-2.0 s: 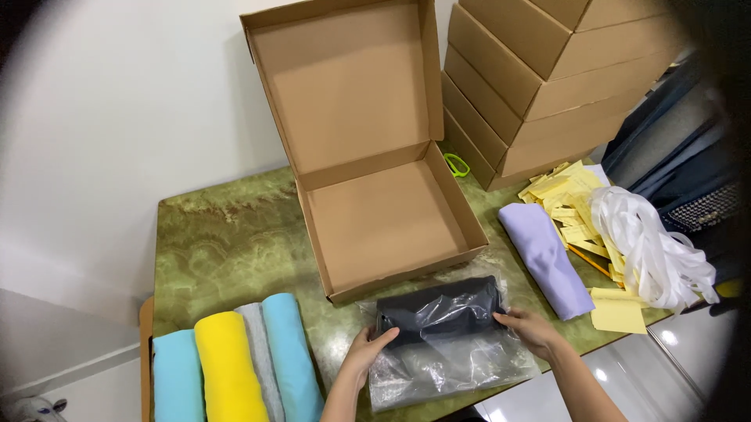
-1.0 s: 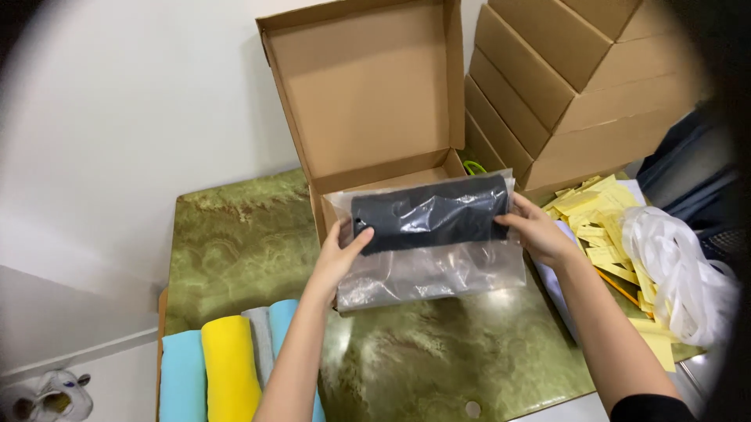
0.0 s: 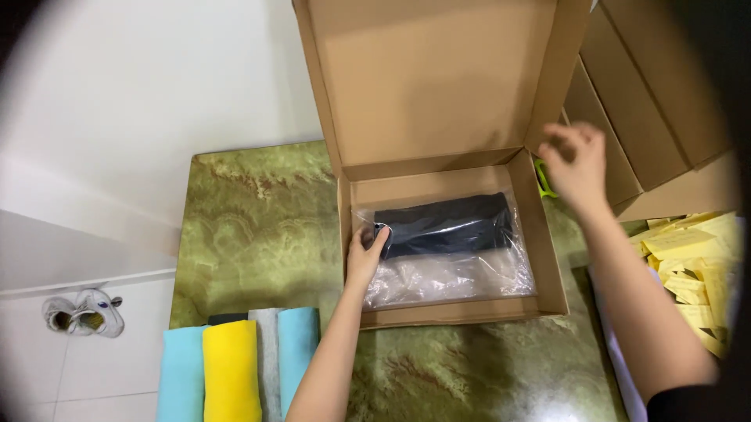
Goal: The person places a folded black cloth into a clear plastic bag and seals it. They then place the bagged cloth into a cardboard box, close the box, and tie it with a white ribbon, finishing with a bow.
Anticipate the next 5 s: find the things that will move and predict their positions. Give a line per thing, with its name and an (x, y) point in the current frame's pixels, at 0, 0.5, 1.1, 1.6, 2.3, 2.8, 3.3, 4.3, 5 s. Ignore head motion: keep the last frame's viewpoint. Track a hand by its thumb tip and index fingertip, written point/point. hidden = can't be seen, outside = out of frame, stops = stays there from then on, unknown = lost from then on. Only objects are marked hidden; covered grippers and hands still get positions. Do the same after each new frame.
brown cardboard box with hinged lid: (441, 211) (439, 219) (467, 280) (467, 309) (452, 273) (451, 276) (460, 264) (469, 177) (464, 224)
left hand: (391, 227)/(368, 227) (362, 258)/(364, 246) (323, 301)/(331, 288) (332, 352)/(337, 330) (350, 333)/(336, 310) (365, 309)/(348, 295) (341, 288)/(334, 268) (300, 179)/(300, 170) (298, 214)/(317, 214)
right hand: (539, 149)/(544, 129) (542, 130)/(560, 100) (592, 259)/(583, 236) (583, 349)/(621, 319) (544, 372)/(549, 333) (559, 289)/(555, 283) (585, 256)/(576, 247) (657, 144)/(625, 122) (645, 185)/(579, 185)

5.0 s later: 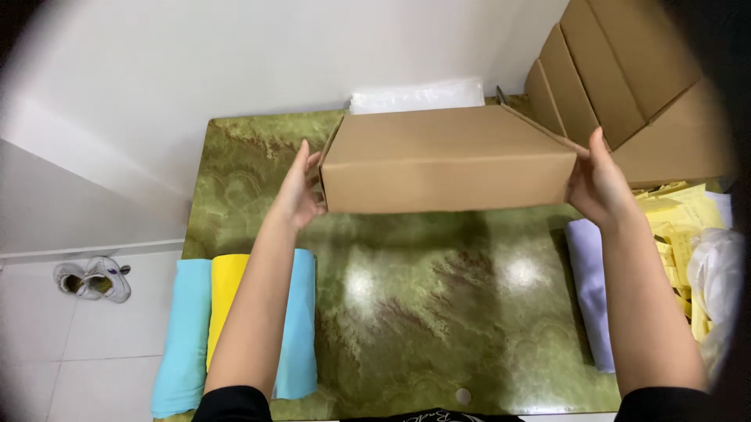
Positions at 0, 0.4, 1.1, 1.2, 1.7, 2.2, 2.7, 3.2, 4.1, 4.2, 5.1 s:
brown cardboard box with hinged lid: (446, 162) (432, 190) (451, 279) (453, 288) (452, 294) (455, 304) stops
long white ribbon: hidden hidden hidden hidden hidden outside (715, 346) outside outside outside (657, 365)
left hand: (303, 135)/(320, 152) (359, 197)/(348, 212) (356, 315)/(346, 308) (358, 323)/(354, 315) (399, 320)/(367, 293) (715, 353)/(716, 344) (718, 352)/(693, 321) outside outside outside (675, 336)/(678, 348)
right hand: (599, 126)/(548, 134) (522, 195)/(520, 206) (555, 311)/(542, 307) (558, 319)/(544, 316) (564, 330)/(563, 320) outside outside/(742, 380) (749, 386)/(737, 376) (708, 355)/(725, 329) (702, 353)/(703, 342) (664, 360)/(670, 333)

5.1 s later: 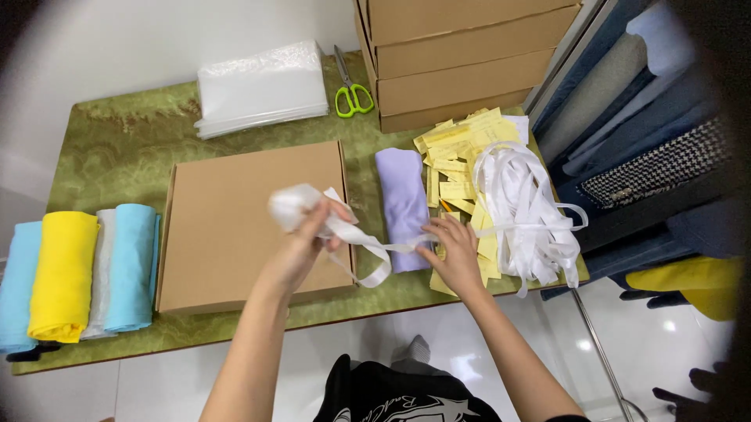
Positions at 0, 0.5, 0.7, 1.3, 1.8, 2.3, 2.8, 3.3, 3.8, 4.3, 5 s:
long white ribbon: (364, 240) (216, 342) (186, 382) outside outside outside outside outside outside (198, 357) (259, 224)
left hand: (321, 199)/(351, 216) (87, 316)/(135, 318) (164, 349)/(192, 349) outside outside outside outside outside outside (86, 396)/(78, 407) (161, 235)/(157, 246)
right hand: (416, 250)/(422, 228) (331, 239)/(301, 240) (173, 343)/(157, 324) outside outside outside outside outside outside (318, 312)/(329, 320) (356, 205)/(359, 211)

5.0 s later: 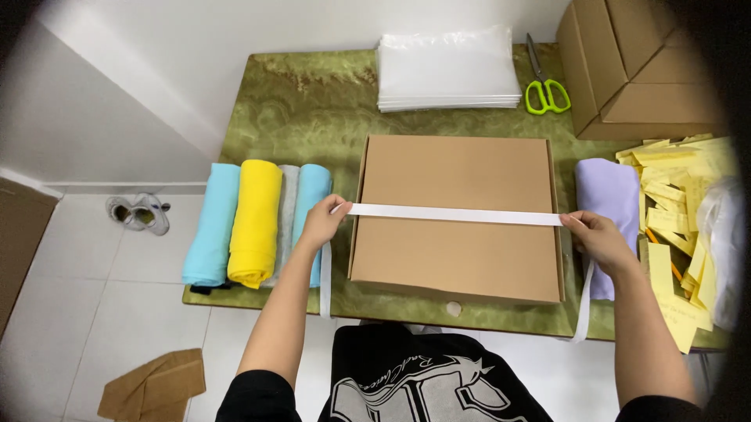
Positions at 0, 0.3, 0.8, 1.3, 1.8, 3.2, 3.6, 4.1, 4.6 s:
brown cardboard box with hinged lid: (456, 216) (454, 214) (456, 211) (478, 208) (471, 152) (481, 156) stops
long white ribbon: (454, 215) (454, 211) (455, 207) (558, 280) (557, 210) (514, 214) (503, 213) (467, 223) (464, 223)
left hand: (349, 204)/(344, 214) (353, 202)/(359, 206) (354, 199)/(358, 205) (339, 204)/(336, 191) (337, 175)/(340, 175) (349, 194)/(357, 196) (409, 223)/(409, 222) (474, 216)/(470, 212) (474, 221)/(470, 221)
right hand: (562, 216)/(559, 222) (555, 219)/(552, 227) (557, 216)/(551, 223) (575, 205)/(570, 197) (578, 172)/(583, 172) (526, 196)/(519, 197) (489, 215)/(488, 214) (453, 228)/(457, 226) (477, 242)/(478, 241)

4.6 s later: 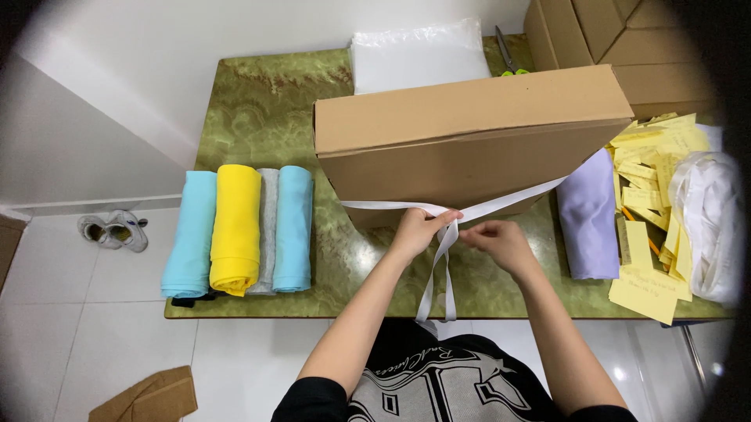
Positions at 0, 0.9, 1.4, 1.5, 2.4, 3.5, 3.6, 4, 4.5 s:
long white ribbon: (451, 218) (441, 222) (452, 228) (454, 229) (452, 231) (465, 205) (465, 204) (459, 211) (468, 208)
left hand: (460, 215)/(456, 215) (454, 237)/(458, 229) (451, 238)/(448, 224) (444, 237)/(446, 224) (438, 241)/(448, 231) outside outside outside/(433, 12) (468, 181)/(462, 186)
right hand: (465, 236)/(465, 235) (441, 211)/(434, 204) (463, 240)/(460, 227) (466, 242)/(462, 229) (465, 236)/(466, 235) (467, 229)/(459, 236) (467, 230)/(480, 242) (467, 226)/(487, 241) (473, 225)/(472, 238)

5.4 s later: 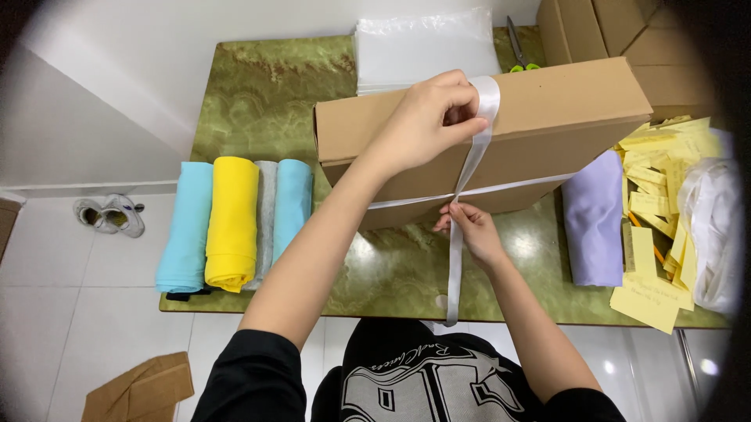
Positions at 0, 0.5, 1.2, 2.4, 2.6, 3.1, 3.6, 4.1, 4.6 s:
brown cardboard box with hinged lid: (472, 148) (472, 148) (467, 148) (447, 134) (461, 180) (426, 210) (431, 214) (435, 193) (435, 193)
long white ribbon: (456, 195) (457, 196) (456, 195) (413, 197) (400, 243) (424, 171) (431, 196) (438, 198) (443, 188)
left hand: (483, 124)/(463, 129) (467, 109)/(490, 47) (493, 155)/(471, 87) (402, 79)/(427, 22) (399, 174)/(430, 57) (394, 276)/(419, 221) (430, 280)/(444, 269) (442, 270)/(445, 245) (437, 235)/(447, 208)
right hand: (451, 205)/(441, 213) (447, 211)/(438, 216) (444, 215)/(434, 219) (469, 202)/(464, 189) (480, 184)/(473, 176) (478, 91)/(458, 97) (442, 158)/(431, 154) (444, 205)/(438, 198) (446, 276)/(441, 269)

